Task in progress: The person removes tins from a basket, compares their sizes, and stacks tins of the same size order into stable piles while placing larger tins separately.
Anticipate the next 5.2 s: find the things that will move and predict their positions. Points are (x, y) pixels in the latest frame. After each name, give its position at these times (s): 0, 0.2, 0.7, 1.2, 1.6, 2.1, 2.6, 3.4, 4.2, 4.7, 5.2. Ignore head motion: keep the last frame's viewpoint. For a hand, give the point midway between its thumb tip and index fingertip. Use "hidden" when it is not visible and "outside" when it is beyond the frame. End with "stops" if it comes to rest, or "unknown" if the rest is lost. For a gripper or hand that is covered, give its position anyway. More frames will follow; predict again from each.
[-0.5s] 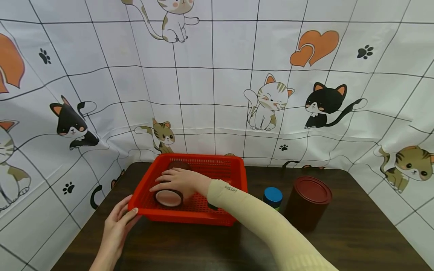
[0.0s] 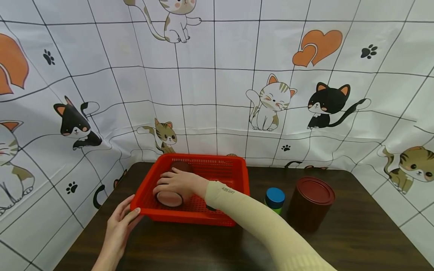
dark red tin with white end: (175, 185) (175, 185) (177, 184) (177, 185) (178, 182) (181, 180) (186, 177) (190, 176) (206, 171) (229, 163) (273, 145)
right hand: (166, 197) (166, 197) (166, 196) (164, 197) (166, 191) (172, 180) (179, 175) (184, 172) (201, 162) (226, 152) (272, 137)

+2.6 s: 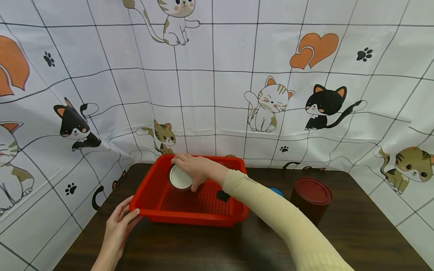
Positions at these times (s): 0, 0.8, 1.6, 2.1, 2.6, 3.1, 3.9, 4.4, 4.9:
dark red tin with white end: (184, 178) (189, 177) (205, 171) (227, 164) (271, 146) (307, 144) (356, 152) (361, 170) (358, 184)
right hand: (178, 176) (183, 173) (200, 162) (224, 153) (270, 138) (305, 133) (354, 138) (362, 158) (358, 173)

